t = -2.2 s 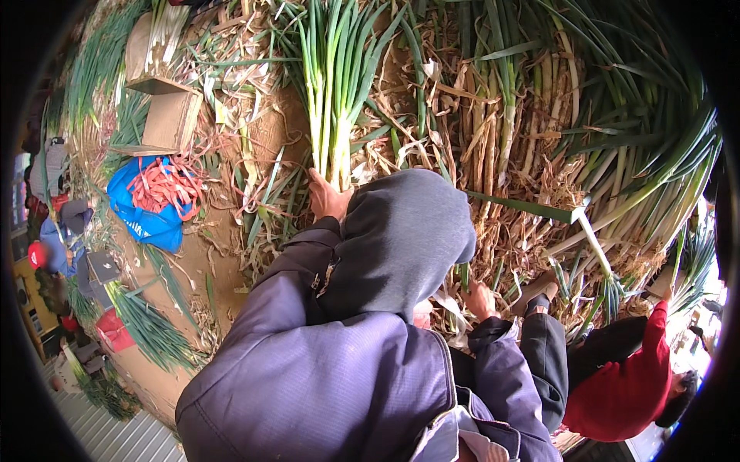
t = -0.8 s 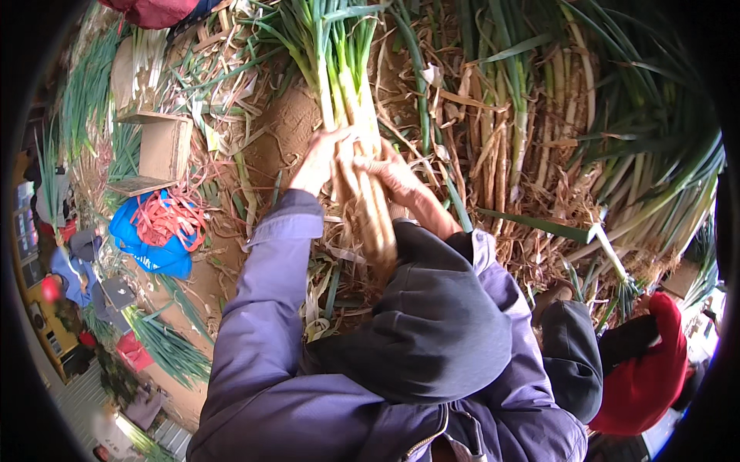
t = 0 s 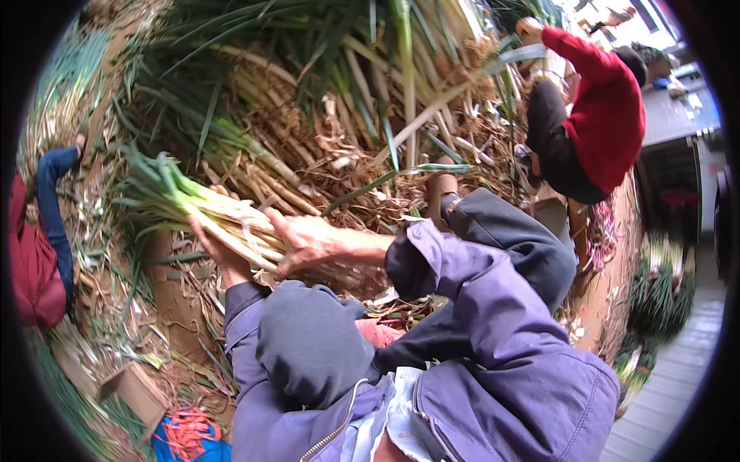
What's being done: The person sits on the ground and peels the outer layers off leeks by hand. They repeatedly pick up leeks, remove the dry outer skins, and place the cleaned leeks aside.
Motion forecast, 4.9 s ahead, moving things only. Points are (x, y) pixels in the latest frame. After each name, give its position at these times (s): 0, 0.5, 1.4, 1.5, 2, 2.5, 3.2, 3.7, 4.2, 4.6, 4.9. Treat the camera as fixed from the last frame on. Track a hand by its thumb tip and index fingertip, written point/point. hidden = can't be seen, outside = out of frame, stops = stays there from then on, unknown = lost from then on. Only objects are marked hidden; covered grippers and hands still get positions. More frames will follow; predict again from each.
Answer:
bunch of leeks: (237, 225) (375, 55) (511, 112) (519, 110) (512, 123) stops
long leek: hidden hidden hidden hidden (277, 162) (277, 162) (267, 173) (305, 193) (322, 205) (328, 212) (256, 172)
left hand: (188, 219)/(208, 188) outside (496, 153)/(488, 139) (465, 160)/(460, 150) (310, 241)/(279, 230) (372, 257)/(371, 257) (402, 291)/(406, 283) (257, 156)/(260, 153) (279, 153)/(281, 148) (287, 148)/(281, 145) (152, 82)/(154, 79)
right hand: (282, 274)/(273, 212) (414, 208)/(429, 105) (503, 140)/(517, 138) (498, 140)/(510, 133) (351, 192)/(345, 178) (432, 292)/(435, 287) (307, 211)/(312, 198) (369, 246)/(373, 231) (355, 247)/(364, 243) (377, 274)/(373, 266) (409, 292)/(411, 285)

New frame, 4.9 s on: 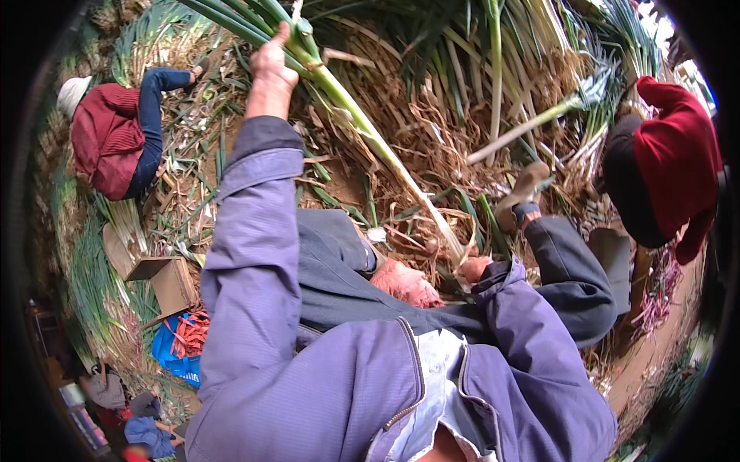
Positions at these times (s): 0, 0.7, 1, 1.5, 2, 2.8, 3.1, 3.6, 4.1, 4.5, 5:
long leek: (353, 113) (363, 94) (372, 118) (377, 125) (358, 102) (311, 75) (322, 73) (303, 97) (291, 119) (318, 94) (345, 90)
left hand: (284, 26)/(284, 26) (277, 28)/(318, 14) (350, 79)/(355, 81) (335, 82)/(370, 66) (329, 57)/(339, 58) (282, 31)/(270, 36) (308, 52)/(303, 41) (296, 75)/(275, 80) (281, 85)/(262, 88) (315, 83)/(294, 87) (347, 75)/(339, 71)
right hand: (460, 274)/(465, 269) (363, 131)/(381, 123) (374, 140)/(397, 132) (395, 121)/(381, 139) (441, 110)/(428, 120) (401, 171)/(411, 146) (410, 153)/(411, 143) (398, 158)/(398, 150) (370, 238)/(378, 243) (370, 156)/(384, 144) (399, 193)/(407, 195)

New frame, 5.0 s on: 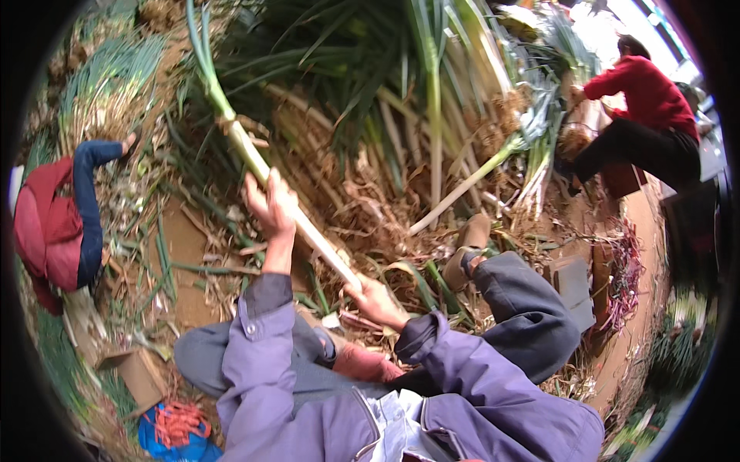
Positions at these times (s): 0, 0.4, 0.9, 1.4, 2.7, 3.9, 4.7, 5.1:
long leek: (272, 185) (288, 221) (287, 232) (283, 228) (279, 227) (277, 234) (501, 40) hidden
long leek: hidden hidden hidden hidden hidden hidden (283, 201) (291, 216)
left hand: (272, 171)/(263, 164) (266, 176)/(275, 184) (255, 183)/(268, 181) (250, 181)/(262, 179) (251, 186)/(254, 198) (248, 183)/(259, 177) (342, 224)/(326, 209) (327, 244)/(311, 231)
right hand: (344, 288)/(353, 285) (356, 296)/(353, 287) (366, 302)/(374, 284) (369, 298)/(377, 285) (374, 291)/(374, 283) (383, 297)/(379, 297) (490, 42)/(521, 38) (382, 237)/(384, 231)

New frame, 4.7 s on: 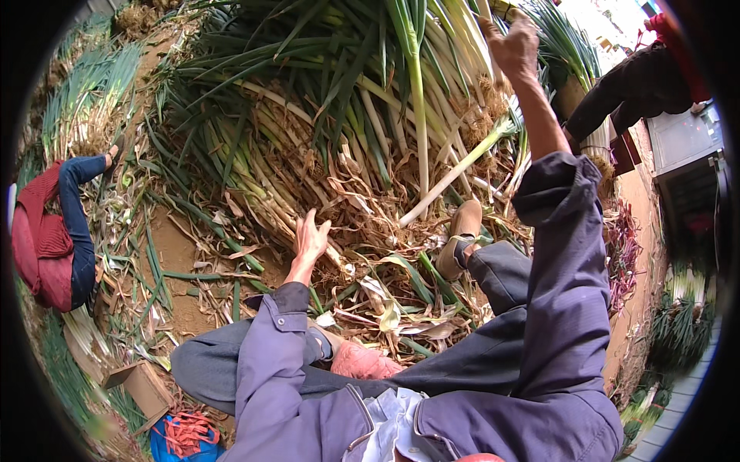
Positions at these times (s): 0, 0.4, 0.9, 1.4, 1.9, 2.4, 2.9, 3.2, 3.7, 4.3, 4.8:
long leek: (268, 202) (279, 216) (266, 201) (264, 186) (306, 237) (348, 214) (325, 224) (315, 220) (193, 185) (208, 190) (286, 205)
left hand: (331, 221)/(313, 207) (317, 242)/(301, 230) (318, 243)/(302, 236) (322, 231)/(324, 228) (268, 195)/(281, 186) (309, 185)/(314, 181) (299, 189)/(303, 189) (277, 178)/(277, 170) (100, 117)/(104, 117) (140, 151)/(138, 155) (249, 173)/(256, 162)
right hand: (474, 24)/(507, 18) (371, 232)/(374, 225) (315, 240)/(319, 245) (331, 224)/(339, 229) (428, 336)/(438, 332) (351, 216)/(355, 227) (350, 224)/(350, 227) (381, 274)/(379, 275) (436, 304)/(440, 304) (294, 243)/(303, 212) (320, 246)/(328, 241)

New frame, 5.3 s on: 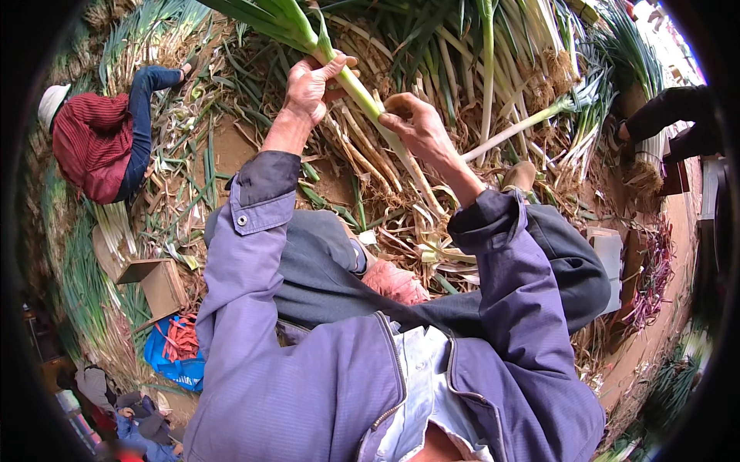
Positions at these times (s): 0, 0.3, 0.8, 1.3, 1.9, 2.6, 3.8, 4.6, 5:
long leek: (368, 104) (363, 112) (314, 90) (415, 86) hidden hidden hidden hidden hidden
slender leek: hidden hidden hidden (363, 133) (357, 129) (353, 155) (347, 94) hidden hidden
long leek: hidden hidden hidden hidden (339, 136) (339, 136) (339, 136) (339, 136) (355, 132)
left hand: (341, 54)/(343, 52) (325, 55)/(332, 51) (266, 41)/(271, 41) (378, 41)/(389, 27) (373, 162)/(374, 162) (330, 114)/(342, 115) (297, 22)/(328, 23) (366, 168)/(338, 158) (388, 165)/(385, 164)
right hand: (384, 116)/(393, 111) (415, 109)/(413, 116) (484, 248)/(486, 246) (424, 145)/(426, 142) (393, 166)/(399, 159) (420, 248)/(421, 245) (410, 200)/(416, 198) (474, 174)/(481, 164) (388, 181)/(397, 171)

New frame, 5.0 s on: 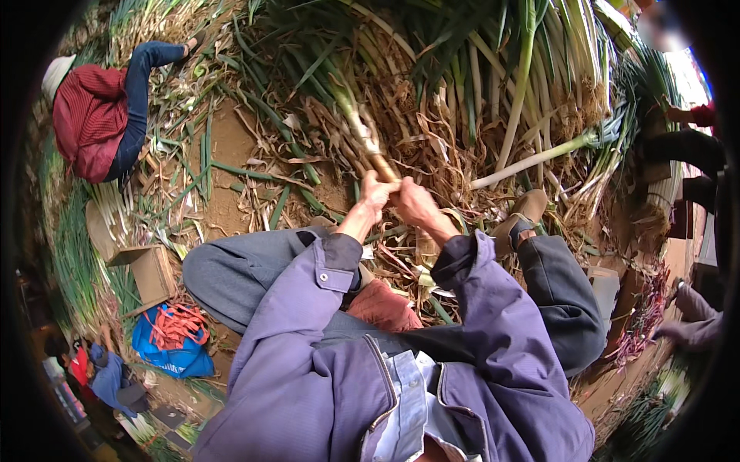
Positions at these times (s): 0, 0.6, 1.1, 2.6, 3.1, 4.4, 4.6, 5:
long leek: (364, 136) (427, 173) (344, 109) (403, 150) (380, 124) (359, 133) (360, 136) (359, 145)
left hand: (395, 178)/(392, 176) (406, 139)/(412, 141) (308, 49)/(315, 54) (382, 92)/(392, 91) (337, 50)/(370, 45) (268, 18)/(339, 34) (271, 32)/(342, 54) (288, 42)/(352, 69)
right hand: (394, 197)/(405, 186) (435, 182)/(438, 178) (438, 226)/(448, 199) (426, 174)/(424, 172) (401, 150)/(396, 146) (395, 143)/(383, 151) (368, 127)/(360, 127) (371, 144)/(372, 159)

